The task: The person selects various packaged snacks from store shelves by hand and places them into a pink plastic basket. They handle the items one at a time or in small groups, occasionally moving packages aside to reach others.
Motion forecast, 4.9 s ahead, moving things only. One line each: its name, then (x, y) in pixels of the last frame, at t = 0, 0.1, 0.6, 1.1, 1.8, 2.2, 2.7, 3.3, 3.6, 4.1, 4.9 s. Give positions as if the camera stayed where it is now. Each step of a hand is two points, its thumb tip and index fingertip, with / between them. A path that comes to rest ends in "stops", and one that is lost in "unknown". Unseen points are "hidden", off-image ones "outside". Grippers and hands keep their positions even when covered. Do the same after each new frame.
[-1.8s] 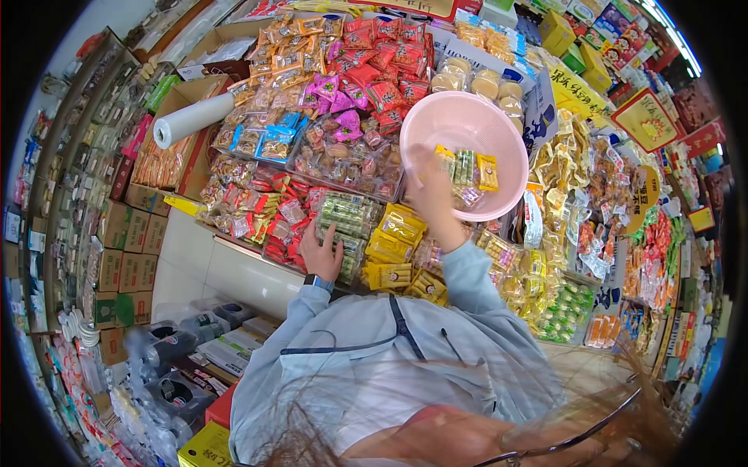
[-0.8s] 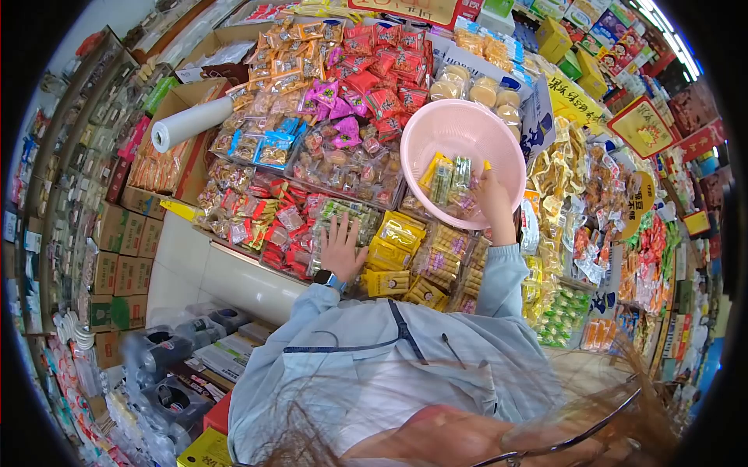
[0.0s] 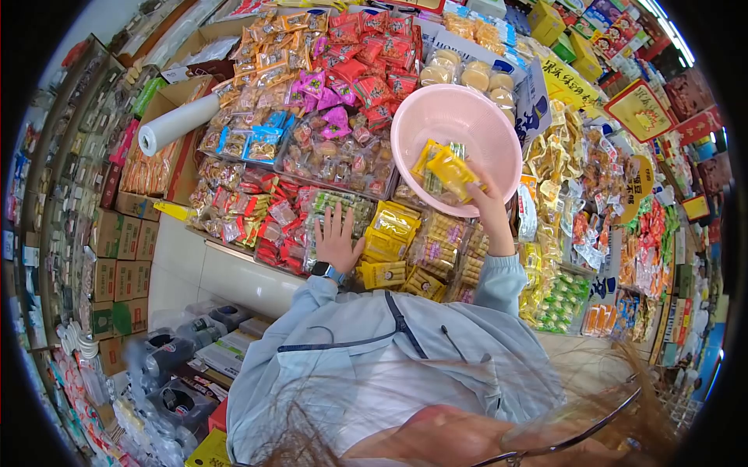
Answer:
yellow snack packet: (453, 174) (426, 191) (388, 221) (387, 228) stops
green snack roll packet: (434, 169) (434, 169) (434, 169) (434, 169) (434, 150) (334, 187) (337, 202) stops
small clear-wrapped brown snack: hidden hidden hidden hidden hidden (444, 196) (441, 192) (437, 187) (449, 184) (361, 153) hidden
right hand: (466, 186)/(465, 164) (445, 200)/(437, 179) (398, 248)/(395, 239) (428, 173)/(431, 162) (433, 157)/(439, 133) (345, 192)/(334, 169) (398, 150)/(392, 140) (436, 197)/(440, 190) (445, 177)/(448, 174) (371, 154)/(369, 145) (450, 175)/(453, 148)

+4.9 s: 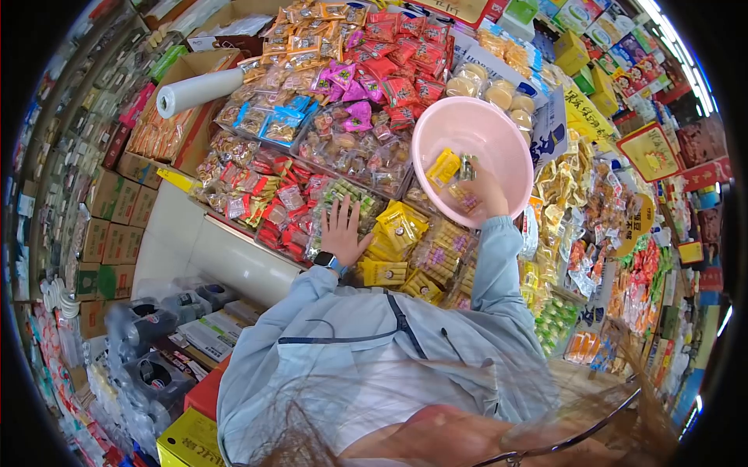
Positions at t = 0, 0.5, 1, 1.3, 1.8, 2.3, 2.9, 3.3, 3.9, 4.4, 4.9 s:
green snack roll packet: (466, 167) (467, 167) (371, 175) (327, 218) (328, 217) (338, 218) stops
clear biscuit roll packet with purple label: (464, 196) (464, 196) (464, 196) (464, 196) (464, 196) (466, 193) (468, 190) (448, 239) (450, 239) (453, 236) hidden
clear biscuit roll packet with purple label: (480, 186) (480, 186) (480, 186) (480, 186) (480, 186) (480, 186) (480, 186) (480, 186) (480, 186) (472, 180) (455, 238)
left hand: (370, 235)/(356, 201) (369, 234)/(356, 201) (340, 226)/(320, 197) (315, 257)/(295, 233) (341, 244)/(331, 220) (341, 247)/(332, 221) (342, 246)/(331, 220) (378, 258)/(382, 231) (404, 234)/(413, 211) (389, 285)/(400, 264) (388, 280)/(405, 260)
right hand: (463, 186)/(469, 160) (467, 178)/(475, 157) (378, 197)/(373, 169) (338, 237)/(328, 213) (343, 232)/(337, 217) (446, 173)/(451, 155) (468, 186)/(471, 178) (458, 249)/(455, 234) (446, 255)/(450, 242) (466, 187)/(475, 168) (458, 255)/(454, 229)

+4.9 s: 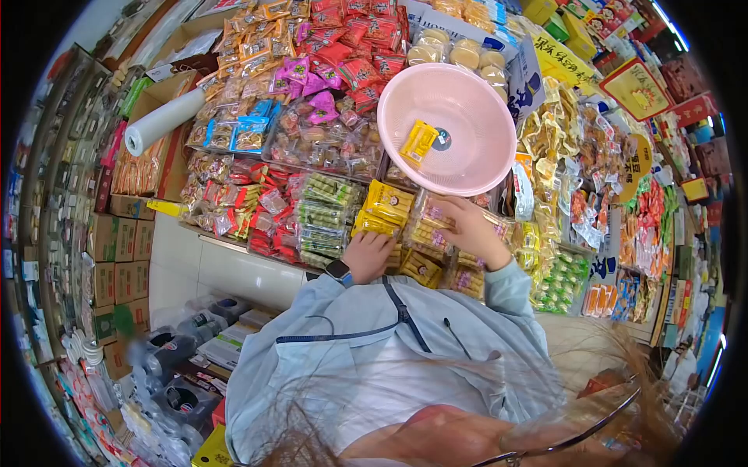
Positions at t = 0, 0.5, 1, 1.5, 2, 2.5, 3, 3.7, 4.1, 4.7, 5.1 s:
pink plastic basket: (446, 130) (446, 130) (446, 130) (446, 130) (446, 130) (446, 130) (447, 129) (440, 113) (418, 109) (334, 136) (332, 133)
yellow snack packet: (418, 142) (418, 142) (412, 149) (385, 186) (373, 201) (386, 205) (386, 205) (386, 205) (386, 205) hidden hidden
left hand: (382, 266)/(395, 242) (380, 266)/(391, 249) (375, 258)/(386, 247) (369, 242)/(381, 228) (369, 250)/(382, 231) (375, 266)/(379, 234) (352, 275)/(349, 243) (251, 231)/(233, 205) (229, 193)/(212, 169) (237, 106)/(221, 85) (241, 91)/(232, 74)
right hand: (445, 229)/(435, 203) (445, 158)/(442, 142) (420, 159)/(417, 137) (392, 204)/(386, 171) (388, 209)/(387, 194) (392, 207)/(395, 176) (428, 189)/(437, 186) (431, 173)/(427, 162) (397, 162)/(394, 153) (324, 206)/(317, 197) (319, 205)/(313, 194)

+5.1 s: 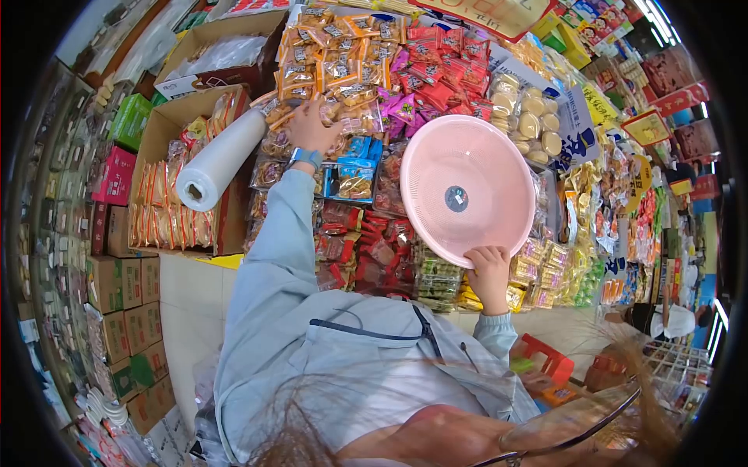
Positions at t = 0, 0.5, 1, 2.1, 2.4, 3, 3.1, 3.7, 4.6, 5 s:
clear packet of golden snacks: (324, 112) (441, 208) stops
orange-edged snack packet: hidden hidden (358, 78) (448, 170) stops
magenta triangular snack packet: hidden hidden hidden hidden hidden hidden (405, 94) (457, 182) (448, 186) (448, 186)
left hand: (339, 125)/(320, 101) (440, 219)/(456, 200) (379, 95)/(370, 77) (459, 151)/(480, 138) (379, 126)/(375, 96) (411, 122)/(420, 98) (411, 121)/(418, 100) (452, 192)/(457, 170) (386, 133)/(385, 102) (391, 118)/(391, 96)

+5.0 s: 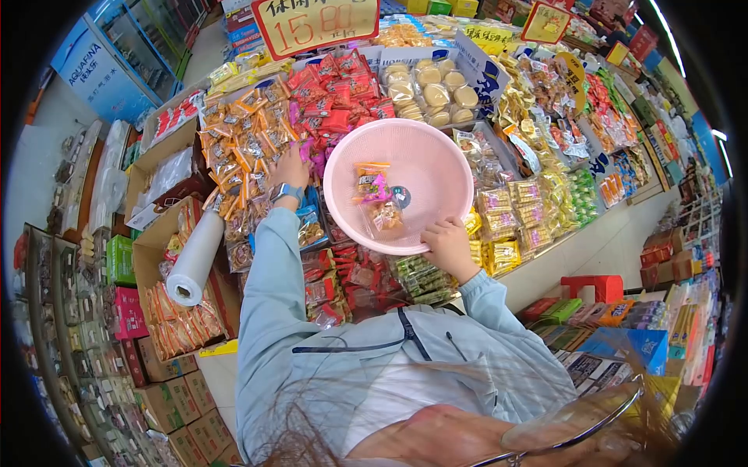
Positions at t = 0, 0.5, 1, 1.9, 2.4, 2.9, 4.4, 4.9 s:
pink plastic basket: (399, 187) (398, 186) (397, 186) (398, 186) (397, 185) (398, 184) (415, 190) (416, 191)
magenta triangular snack packet: (305, 152) (337, 140) (395, 164) (434, 206) stops
left hand: (307, 163)/(297, 146) (340, 146)/(332, 122) (397, 174)/(391, 154) (317, 161)/(305, 140) (324, 166)/(321, 149) (350, 132)/(321, 115) (332, 186)/(322, 184) (321, 159)/(291, 148)
right hand: (427, 250)/(428, 243) (426, 249)/(427, 242) (426, 249)/(427, 242) (427, 249)/(428, 241) (427, 248)/(429, 242) (428, 249)/(429, 242) (448, 250)/(448, 244) (450, 249)/(451, 242)

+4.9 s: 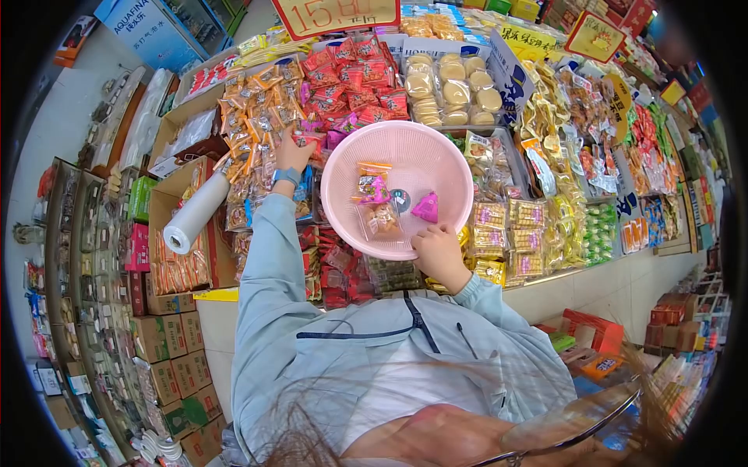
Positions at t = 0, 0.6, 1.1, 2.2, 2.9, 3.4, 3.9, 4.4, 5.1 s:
red snack packet: (307, 142) (400, 192) (395, 187) stops
small clear-wrapped round snack: hidden hidden hidden hidden (300, 153) (411, 202) (415, 220) stops
left hand: (316, 142)/(291, 128) (400, 206)/(404, 180) (409, 181)/(413, 163) (328, 167)/(320, 159) (312, 151)/(307, 152) (405, 216)/(402, 209) (316, 155)/(310, 146) (306, 196)/(299, 183) (330, 197)/(329, 197)

